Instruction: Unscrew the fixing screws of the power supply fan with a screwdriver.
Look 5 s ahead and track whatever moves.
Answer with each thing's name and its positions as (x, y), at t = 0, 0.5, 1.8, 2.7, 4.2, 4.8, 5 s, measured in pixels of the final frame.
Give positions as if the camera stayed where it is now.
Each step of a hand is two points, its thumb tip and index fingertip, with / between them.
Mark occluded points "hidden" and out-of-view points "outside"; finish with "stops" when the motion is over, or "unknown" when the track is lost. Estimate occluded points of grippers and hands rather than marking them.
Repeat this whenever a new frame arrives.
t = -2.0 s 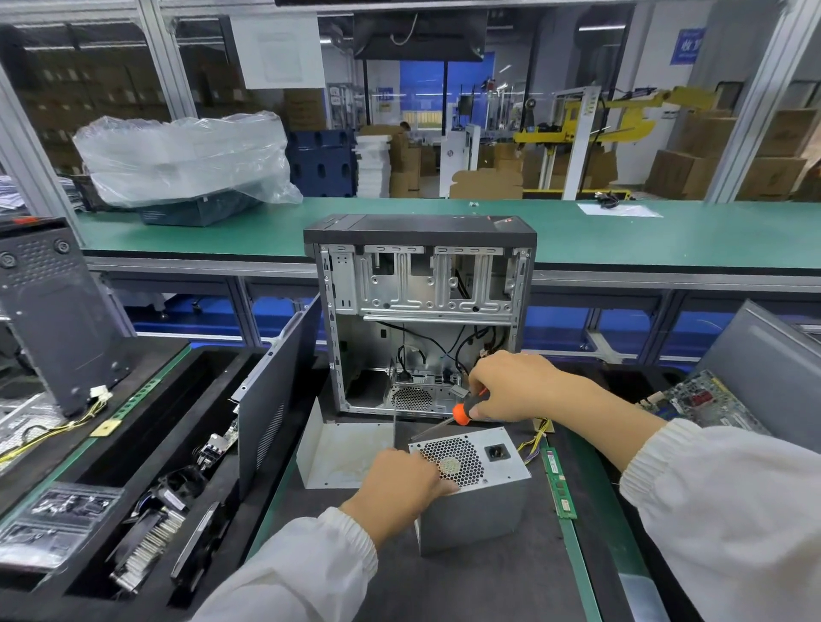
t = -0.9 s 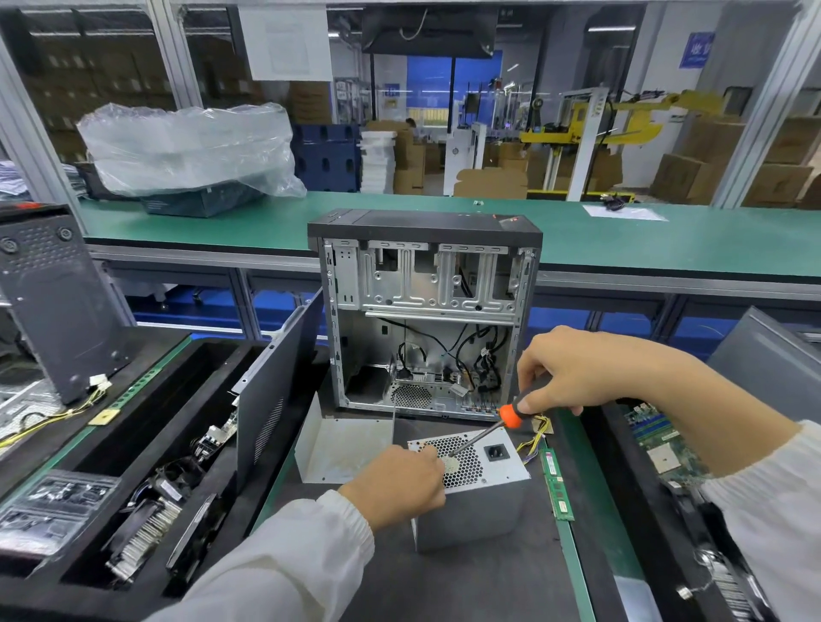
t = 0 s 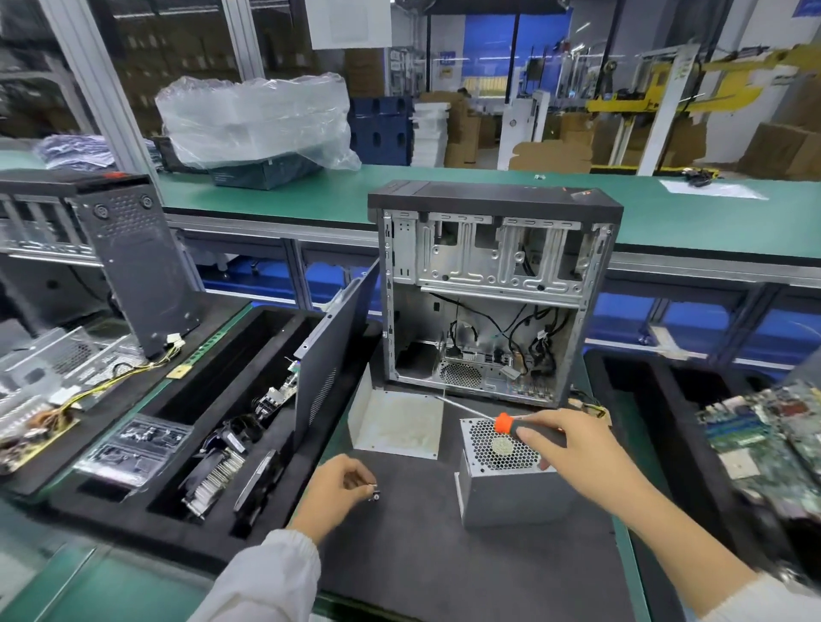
orange and black screwdriver: (504, 425) (525, 430) (668, 416) (621, 430) (599, 449) (597, 440) (587, 440)
grey metal power supply unit: (513, 472) (513, 472) (520, 469) (525, 475) (532, 483) stops
small silver screw: hidden hidden (554, 475) (554, 475) (564, 506) (557, 494) (555, 494)
left hand: (371, 495)/(371, 488) (356, 491)/(366, 486) (484, 429)/(490, 439) (488, 437)/(492, 443) (522, 454)/(516, 465) (518, 449)/(516, 458) (516, 447)/(516, 458)
right hand: (518, 432)/(512, 429) (542, 455)/(539, 439) (678, 403)/(707, 367) (611, 417)/(634, 385) (548, 383)/(636, 409) (575, 405)/(613, 398) (585, 432)/(583, 416)

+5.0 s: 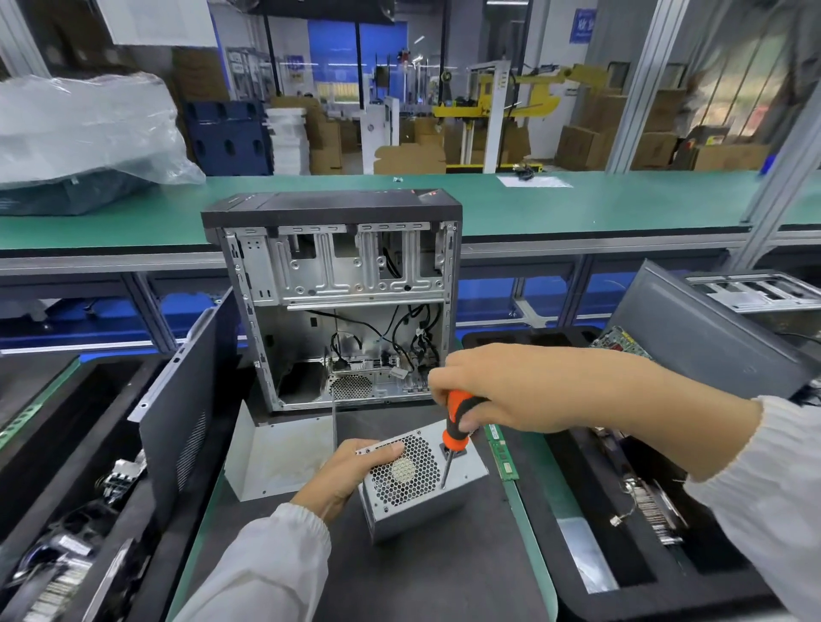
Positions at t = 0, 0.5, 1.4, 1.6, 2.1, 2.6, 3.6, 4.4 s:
right hand: (453, 424)/(448, 410) (415, 365)/(482, 372) (416, 418)/(451, 406) (436, 392)/(451, 384) (398, 366)/(444, 364) (427, 427)/(419, 393) (428, 410)/(421, 372) (427, 392)/(464, 366)

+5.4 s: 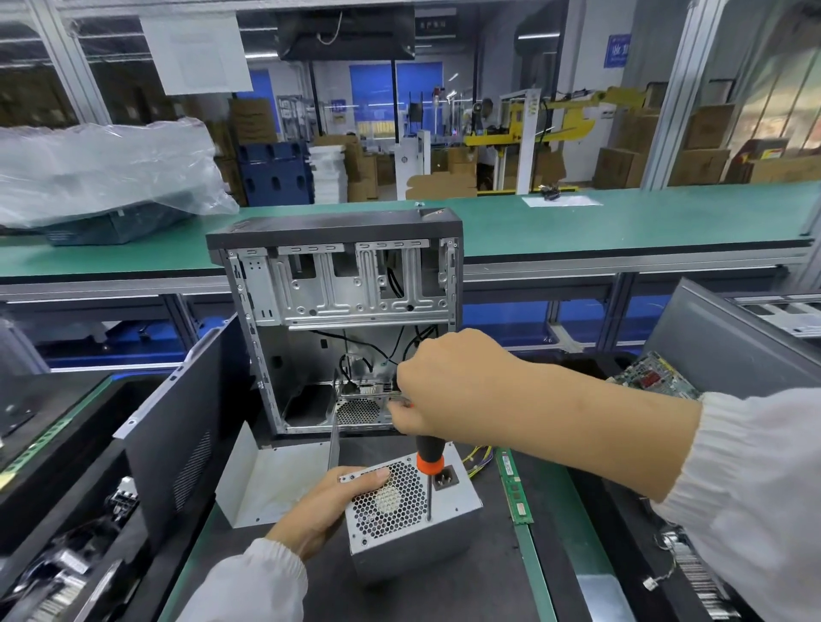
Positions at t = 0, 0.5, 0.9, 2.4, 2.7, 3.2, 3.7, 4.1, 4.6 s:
orange and black screwdriver: (430, 457) (429, 450) (430, 447) (427, 443) (428, 439) (418, 439) (425, 425) (424, 424) (413, 427)
small silver screw: (430, 519) (430, 517) (428, 516) (418, 509) (418, 507) (419, 503) stops
left hand: (396, 479)/(397, 491) (390, 479)/(398, 490) (390, 477)/(397, 490) (388, 473)/(397, 483) (387, 471)/(397, 482) (392, 472)/(397, 482) (387, 465)/(396, 478) (388, 462)/(390, 483) (392, 475)/(407, 458)
right hand: (387, 391)/(430, 388) (390, 440)/(418, 405) (383, 400)/(431, 380) (391, 446)/(416, 398) (378, 367)/(432, 364) (382, 443)/(392, 392) (421, 396)/(408, 386) (363, 370)/(432, 359) (418, 398)/(384, 394)

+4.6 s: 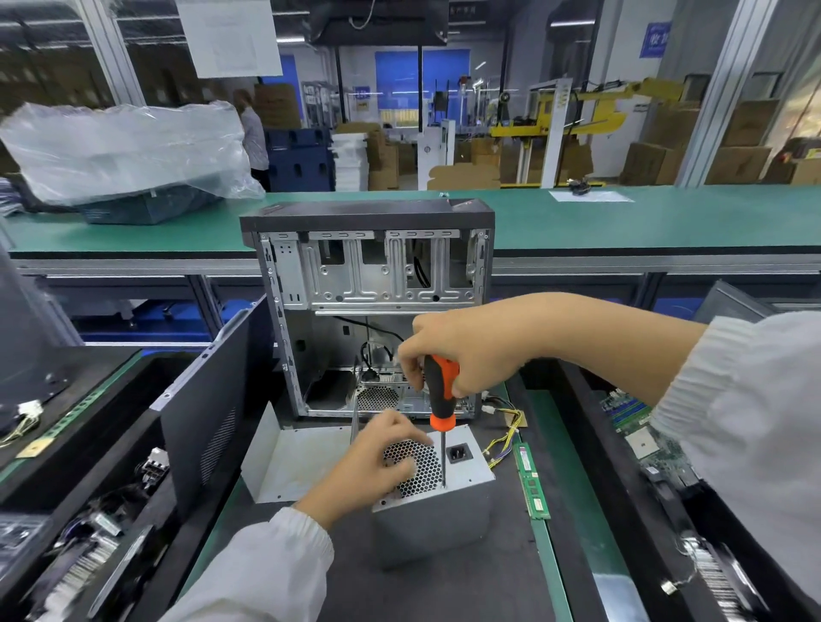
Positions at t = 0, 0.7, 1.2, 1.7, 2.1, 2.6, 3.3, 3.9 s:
orange and black screwdriver: (443, 415) (453, 414) (459, 412) (459, 410) (415, 388) (361, 433) (455, 418) (466, 420)
small silver screw: (445, 486) (447, 480) (446, 480) (447, 479) (381, 430) (275, 550) hidden hidden
left hand: (414, 462)/(429, 446) (459, 485)/(443, 479) (459, 481)/(440, 475) (457, 479)/(441, 474) (384, 438)/(378, 438) (271, 545)/(272, 546) (369, 452)/(386, 480) (389, 478)/(391, 468)
right hand: (448, 387)/(414, 382) (455, 379)/(433, 376) (443, 374)/(460, 357) (470, 377)/(447, 372) (421, 368)/(430, 354) (372, 425)/(397, 435) (443, 442)/(462, 422) (452, 450)/(468, 445)

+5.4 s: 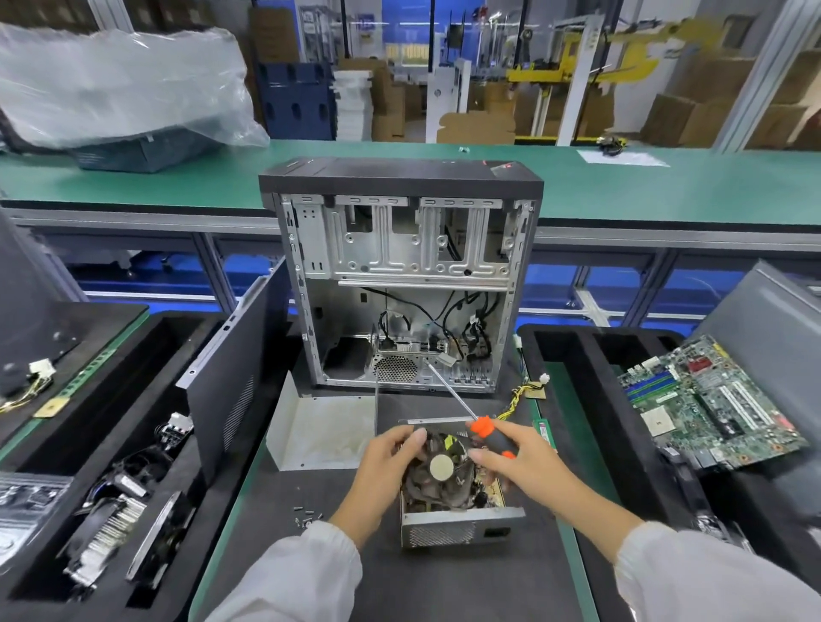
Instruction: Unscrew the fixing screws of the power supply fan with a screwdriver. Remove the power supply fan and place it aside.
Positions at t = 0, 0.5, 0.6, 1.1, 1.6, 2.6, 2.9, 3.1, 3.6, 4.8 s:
orange and black screwdriver: (481, 426) (487, 410) (502, 414) (526, 442) (482, 454) (498, 436) (526, 423) (521, 410) (442, 371) (464, 422)
black power supply fan: (439, 471) (419, 447) (420, 452) (413, 454) (422, 460) (431, 466) (411, 438) (401, 434) (328, 413) (325, 434)
left hand: (424, 434)/(433, 448) (408, 401)/(413, 429) (408, 406)/(414, 434) (398, 405)/(408, 431) (399, 420)/(423, 432) (408, 425)/(417, 461) (398, 411)/(418, 419) (386, 411)/(398, 409) (311, 437)/(307, 414) (409, 445)/(390, 424)
right hand: (470, 454)/(465, 432) (475, 436)/(480, 436) (489, 437)/(500, 442) (505, 453)/(515, 462) (474, 464)/(481, 465) (485, 443)/(493, 451) (492, 431)/(494, 434) (489, 413)/(481, 422) (406, 381)/(416, 383) (454, 433)/(470, 437)

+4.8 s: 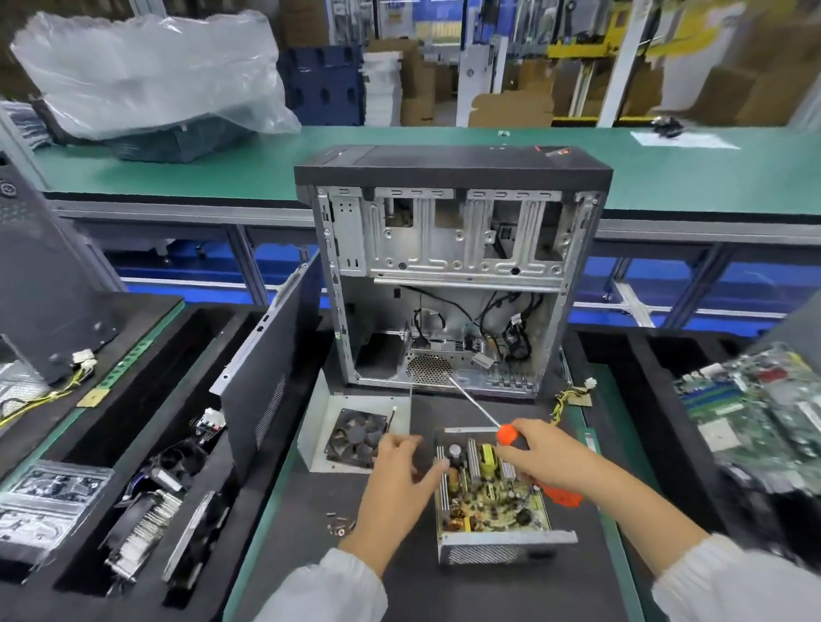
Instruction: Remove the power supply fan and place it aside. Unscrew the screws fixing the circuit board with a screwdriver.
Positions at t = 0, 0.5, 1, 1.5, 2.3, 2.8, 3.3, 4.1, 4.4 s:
orange and black screwdriver: (508, 436) (568, 443) (618, 436) (671, 450) (628, 453) (595, 449) (589, 449) (588, 446) (582, 446)
grey metal power supply unit: (495, 498) (495, 507) (508, 530) (495, 534) stops
left hand: (447, 457)/(426, 432) (452, 482)/(450, 461) (555, 457)/(535, 434) (551, 463)/(547, 467) (537, 432)/(528, 459) (512, 439)/(530, 439) stops
right hand: (498, 448)/(516, 453) (570, 459)/(563, 437) (634, 435)/(654, 428) (680, 428)/(714, 426) (616, 430)/(652, 427) (577, 432)/(607, 427) (567, 432)/(600, 424) (562, 429)/(598, 422) (557, 431)/(590, 422)

